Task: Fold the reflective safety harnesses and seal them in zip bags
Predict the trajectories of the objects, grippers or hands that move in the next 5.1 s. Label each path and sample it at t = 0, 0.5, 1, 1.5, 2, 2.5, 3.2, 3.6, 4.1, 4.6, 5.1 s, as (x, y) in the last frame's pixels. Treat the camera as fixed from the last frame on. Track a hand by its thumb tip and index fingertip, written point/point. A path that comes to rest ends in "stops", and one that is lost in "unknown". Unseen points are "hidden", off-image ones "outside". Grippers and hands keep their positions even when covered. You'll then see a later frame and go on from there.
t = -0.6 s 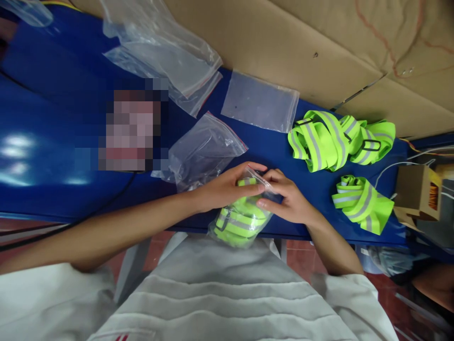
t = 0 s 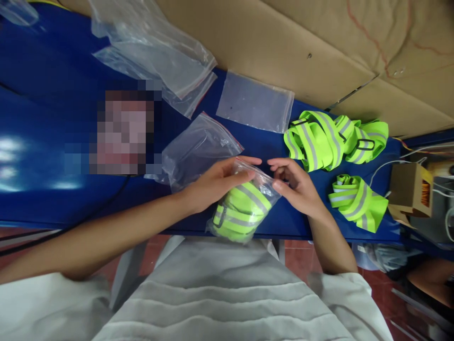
zip bag with folded neon harness: (243, 205) (240, 193) (245, 195) (247, 200) (249, 205) (251, 211) (250, 212) (251, 215) (252, 218) (252, 215) (253, 211)
left hand: (260, 174)/(261, 164) (250, 161)/(248, 156) (248, 159)/(253, 166) (254, 165)/(256, 172) (256, 171)/(258, 176) (259, 178)/(263, 184) (254, 175)/(254, 181) (257, 180)/(255, 185) (258, 183)/(255, 187) (250, 178)/(253, 183) (248, 174)/(245, 177)
right hand: (268, 185)/(267, 169) (278, 173)/(278, 173) (279, 170)/(281, 176) (271, 176)/(274, 179) (266, 179)/(273, 183) (262, 185)/(266, 185) (261, 185)/(263, 184) (260, 188)/(262, 189) (260, 188)/(259, 189) (271, 189)/(270, 189) (275, 189)/(275, 188)

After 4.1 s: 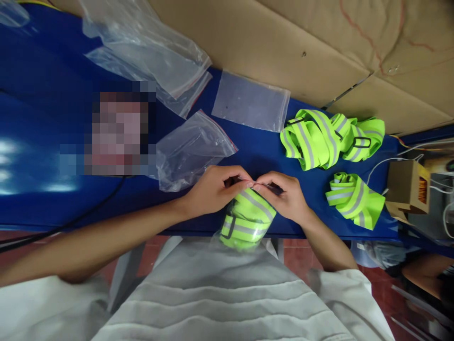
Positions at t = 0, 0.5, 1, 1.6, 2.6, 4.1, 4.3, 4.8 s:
zip bag with folded neon harness: (248, 217) (248, 215) (249, 210) (251, 212) (258, 209) (317, 122) stops
empty clear zip bag: (251, 101) (251, 101) (251, 101) (251, 101) (251, 101) (226, 139) (235, 136) (241, 135)
left hand: (254, 183)/(251, 187) (245, 177)/(249, 183) (243, 173)/(240, 176) (247, 181)/(244, 183) (248, 177)/(257, 168) (260, 172)/(260, 169) (263, 184)/(280, 159) (262, 177)/(283, 152)
right hand: (255, 188)/(255, 188) (267, 188)/(266, 188) (271, 188)/(271, 187) (271, 188)/(271, 189) (281, 179)/(275, 178) (265, 152)/(272, 141) (272, 158)/(282, 146) (284, 156)/(290, 137)

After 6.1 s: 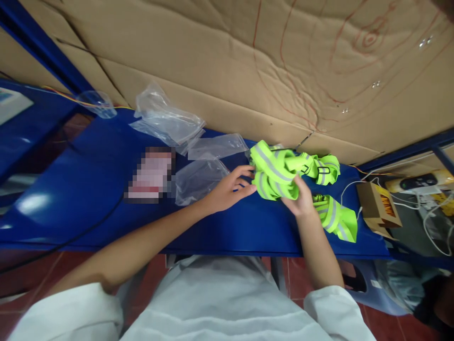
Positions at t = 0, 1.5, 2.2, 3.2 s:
neon reflective harness with black buckle: hidden (261, 174) (261, 184) (261, 181)
left hand: (256, 189)/(255, 172) (248, 188)/(248, 183) (255, 197)/(260, 183) (246, 185)/(251, 178)

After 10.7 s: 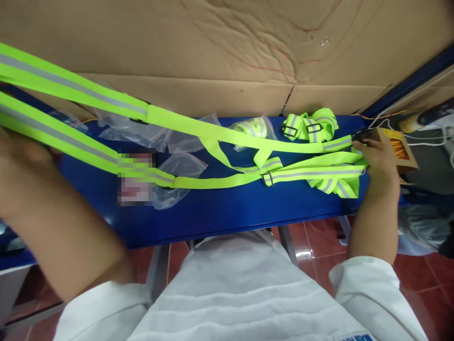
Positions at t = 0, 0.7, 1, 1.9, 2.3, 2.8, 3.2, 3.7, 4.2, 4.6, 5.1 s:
neon reflective harness with black buckle: (238, 161) (239, 165) (242, 171) (232, 160) (235, 155) (235, 142) (233, 120) (229, 128) (232, 126) stops

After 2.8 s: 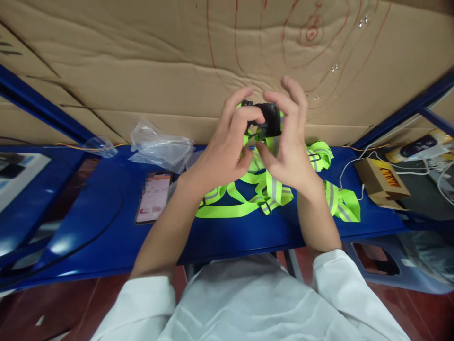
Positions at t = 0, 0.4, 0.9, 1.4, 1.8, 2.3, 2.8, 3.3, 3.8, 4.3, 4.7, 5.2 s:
neon reflective harness with black buckle: (255, 170) (256, 155) (248, 159) (252, 158) (252, 160) (252, 159) (254, 158) (248, 168) (256, 163) (263, 158) (252, 167) (248, 163)
left hand: (254, 154)/(266, 122) (263, 134)/(243, 78) (244, 106)/(231, 89) (255, 112)/(259, 127) (261, 120)/(268, 141) (268, 148)/(265, 136) (269, 170)/(271, 158) (263, 169)/(262, 159) (274, 170)/(278, 164) (283, 171)/(282, 181) (272, 178)/(270, 185) (271, 168)/(265, 175)
right hand: (263, 144)/(262, 88) (266, 130)/(295, 71) (263, 116)/(251, 123) (265, 121)/(260, 122) (268, 114)/(252, 113) (264, 122)/(258, 120) (272, 114)/(265, 127) (243, 162)/(240, 136) (257, 135)/(258, 133) (283, 120)/(280, 122) (253, 130)/(247, 137) (243, 146)/(242, 129)

